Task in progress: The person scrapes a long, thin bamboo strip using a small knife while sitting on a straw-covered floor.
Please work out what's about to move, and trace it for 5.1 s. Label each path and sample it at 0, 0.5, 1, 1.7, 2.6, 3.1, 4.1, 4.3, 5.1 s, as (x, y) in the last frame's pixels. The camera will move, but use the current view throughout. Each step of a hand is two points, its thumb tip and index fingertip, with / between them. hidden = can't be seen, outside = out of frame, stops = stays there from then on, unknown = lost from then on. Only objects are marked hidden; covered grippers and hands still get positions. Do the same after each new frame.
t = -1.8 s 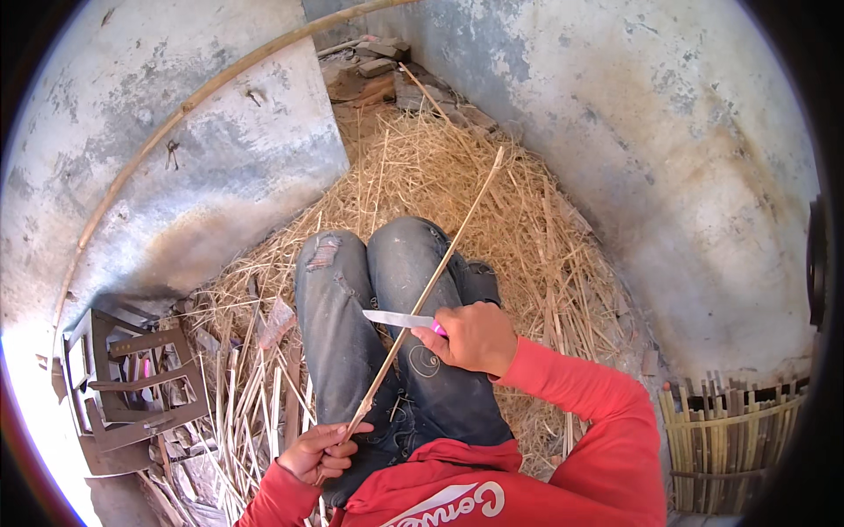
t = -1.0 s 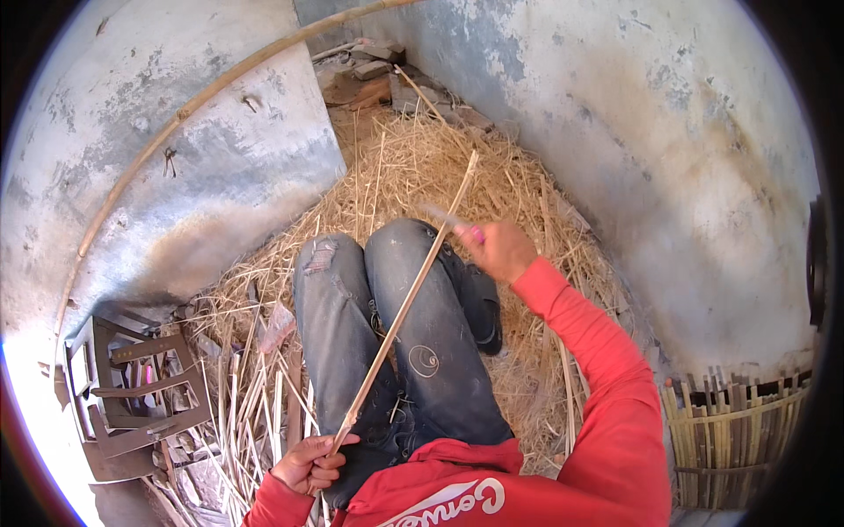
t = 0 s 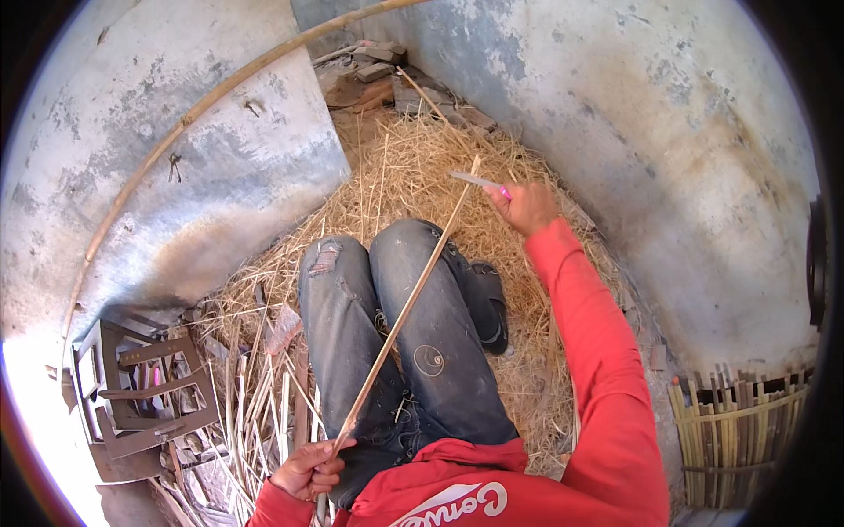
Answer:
thin bamboo strip: (406, 310) (402, 308) (406, 303) (402, 287) (402, 291) (406, 287) (416, 286) (412, 302) (413, 308)
small knife with pink handle: (491, 186) (520, 134) (468, 183) (488, 143) (450, 213) (457, 179) (433, 299) (439, 256) (423, 277)
left hand: (330, 447)/(354, 443) (323, 452)/(347, 450) (326, 446)/(349, 442) (323, 438)/(347, 435) (335, 424)/(360, 422) (345, 413)/(373, 408) (361, 391)/(388, 386) (365, 393)/(392, 389) (386, 362)/(411, 356)
right hand: (473, 204)/(494, 216) (518, 141)/(527, 167) (445, 202)/(478, 202) (471, 150)/(478, 156) (418, 221)/(449, 205) (462, 183)/(470, 207) (434, 299)/(461, 311) (446, 264)/(455, 279) (435, 288)/(422, 265)

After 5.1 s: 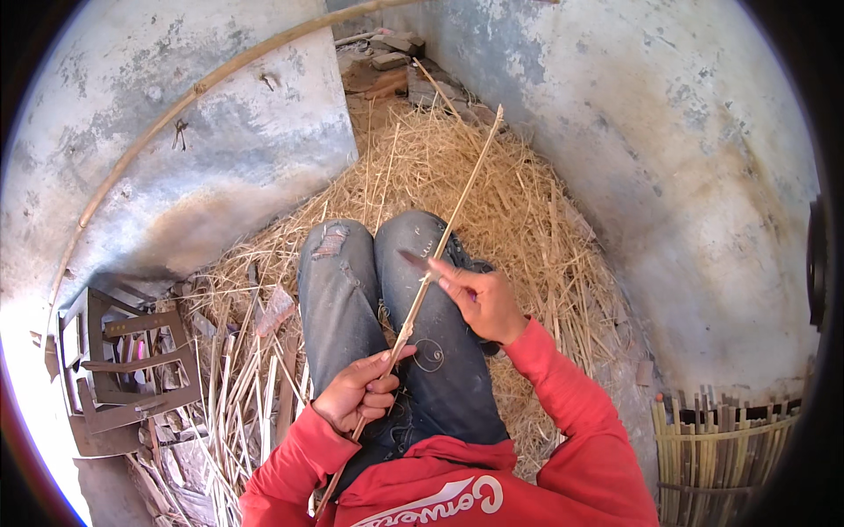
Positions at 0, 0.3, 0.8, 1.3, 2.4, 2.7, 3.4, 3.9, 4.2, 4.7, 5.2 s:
thin bamboo strip: (418, 300) (432, 291) (432, 296) (443, 302) (430, 297) (431, 295) (433, 293) (434, 291) (431, 288) (425, 306) (419, 304)
small knife with pink handle: (433, 270) (427, 306) (445, 292) (441, 332) (469, 214) (443, 266) (469, 276) (446, 325) (465, 343) (511, 206) (460, 239)
left hand: (387, 354)/(411, 349) (399, 345)/(424, 339) (407, 348)/(428, 344) (411, 351)/(432, 345) (393, 357)/(410, 349) (401, 343)/(418, 339) (407, 342)/(415, 332) (408, 339)/(407, 324) (403, 334)/(413, 325) (362, 388)/(362, 371) (371, 381)/(374, 367)
right hand: (444, 282)/(433, 258) (443, 313)/(425, 292) (432, 319)/(445, 310) (435, 346)/(446, 346) (479, 221)/(482, 238) (454, 273)/(466, 293) (470, 289)/(464, 315) (436, 326)/(447, 333) (442, 346)/(453, 339) (511, 216)/(512, 235) (471, 249)/(472, 266)

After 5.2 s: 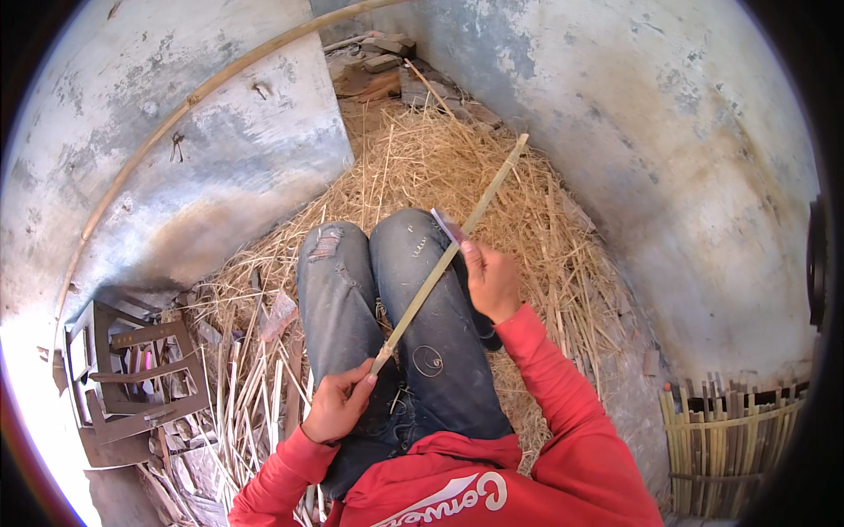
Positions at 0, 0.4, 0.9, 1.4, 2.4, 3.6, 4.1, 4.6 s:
thin bamboo strip: (418, 302) (434, 274) (422, 295) (423, 291) (420, 310) (432, 299) (421, 294) (420, 308)
small knife with pink handle: (455, 236) (430, 291) (442, 290) (491, 259) (477, 212) (444, 283) (402, 341) (519, 194)
left hand: (374, 380)/(376, 366) (404, 333)/(413, 328) (401, 343)/(408, 331) (389, 348)/(405, 350) (373, 378)/(390, 368) (400, 345)/(420, 342) (395, 338)/(412, 333) (372, 367)/(396, 366)
right hand: (466, 245)/(469, 262) (441, 293)/(456, 309) (428, 311)/(436, 309) (464, 286)/(482, 269) (487, 225)/(482, 200) (437, 310)/(436, 268) (419, 352)/(409, 309) (518, 205)/(518, 183)

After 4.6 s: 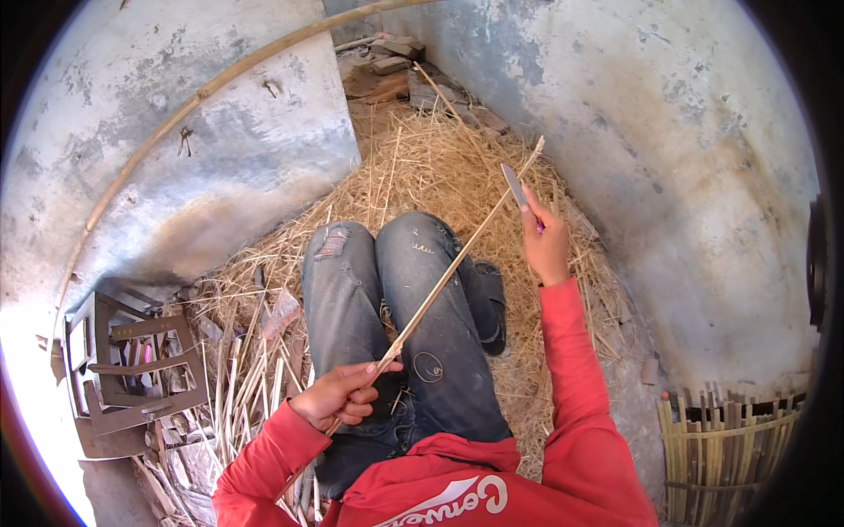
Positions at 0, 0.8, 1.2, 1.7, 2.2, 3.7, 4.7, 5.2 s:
thin bamboo strip: (422, 311) (425, 304) (437, 296) (432, 297) (427, 292) (432, 308) stops
small knife with pink handle: (522, 200) (449, 287) (447, 314) (482, 276) (416, 352) (433, 294) (478, 218) (443, 287)
left hand: (373, 368)/(397, 368) (391, 347)/(414, 345) (401, 342)/(424, 338) (407, 339)/(425, 330) (409, 335)/(417, 321) (403, 340)/(425, 343) (370, 373)/(399, 377) (386, 359)/(414, 363)
right hand: (521, 211)/(521, 189) (462, 300)/(452, 276) (456, 324)/(443, 302) (475, 294)/(465, 287) (419, 354)/(427, 356) (445, 297)/(455, 315) (486, 225)/(487, 239) (455, 285)/(461, 300)

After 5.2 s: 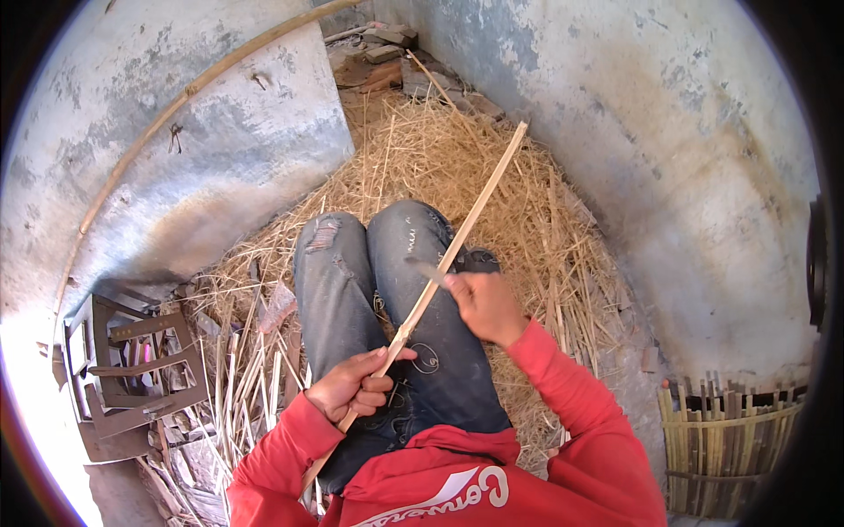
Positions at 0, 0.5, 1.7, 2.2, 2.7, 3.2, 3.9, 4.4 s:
thin bamboo strip: (425, 300) (442, 289) (428, 300) (432, 299) (408, 327) (403, 330) (413, 312) (403, 326)
small knife with pink handle: (439, 275) (436, 301) (451, 307) (440, 312) (439, 313) (542, 229) (441, 317) (437, 320)
left hand: (383, 350)/(412, 354) (405, 330)/(432, 337) (385, 348)/(399, 372) (391, 356)/(395, 387) (361, 403)/(362, 427) (331, 441)/(332, 462) (383, 359)/(380, 350) (368, 378)/(363, 366)
right hand: (452, 273)/(459, 288) (449, 302)/(460, 320) (451, 322)/(457, 306) (439, 324)/(467, 332) (439, 325)/(469, 328) (538, 240)/(544, 259) (442, 329)/(470, 334) (437, 332)/(469, 332)

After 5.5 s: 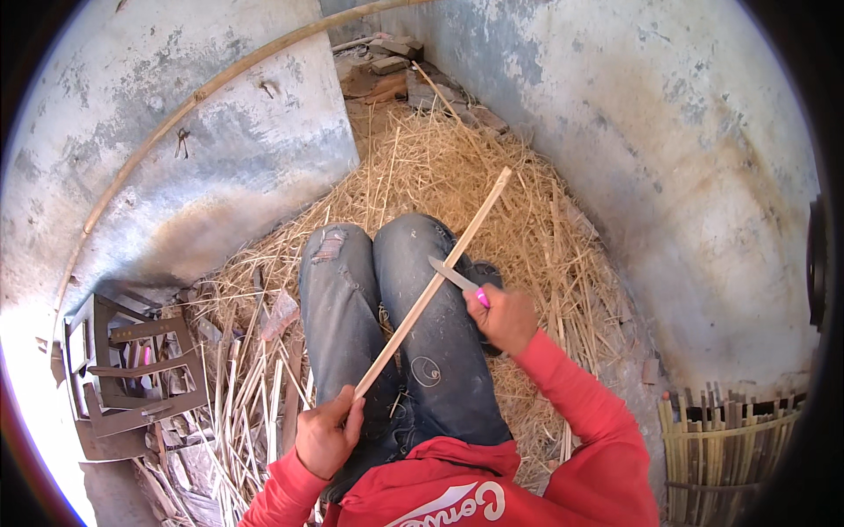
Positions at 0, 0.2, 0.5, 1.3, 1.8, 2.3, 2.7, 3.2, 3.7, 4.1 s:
thin bamboo strip: (402, 332) (396, 340) (395, 334) (396, 337) (406, 342) (412, 323) (409, 339) (400, 360) (418, 322) (404, 356)
small knife with pink handle: (466, 283) (517, 246) (463, 291) (510, 247) (473, 246) (434, 305) (438, 290) (475, 262) (436, 304) (464, 253)
left hand: (359, 403)/(356, 393) (335, 429)/(332, 420) (342, 418)/(336, 408) (337, 426)/(329, 423) (380, 412)/(370, 398) (413, 338)/(416, 310) (408, 359)/(410, 326) (385, 406)/(388, 374) (413, 347)/(417, 313) (390, 402)/(393, 368)
right hand: (465, 294)/(486, 304) (515, 252)/(527, 266) (460, 302)/(484, 313) (500, 246)/(513, 270) (450, 254)/(454, 250) (436, 316)/(460, 325) (436, 302)/(461, 309) (470, 273)/(487, 290) (435, 315)/(462, 321) (456, 265)/(477, 280)

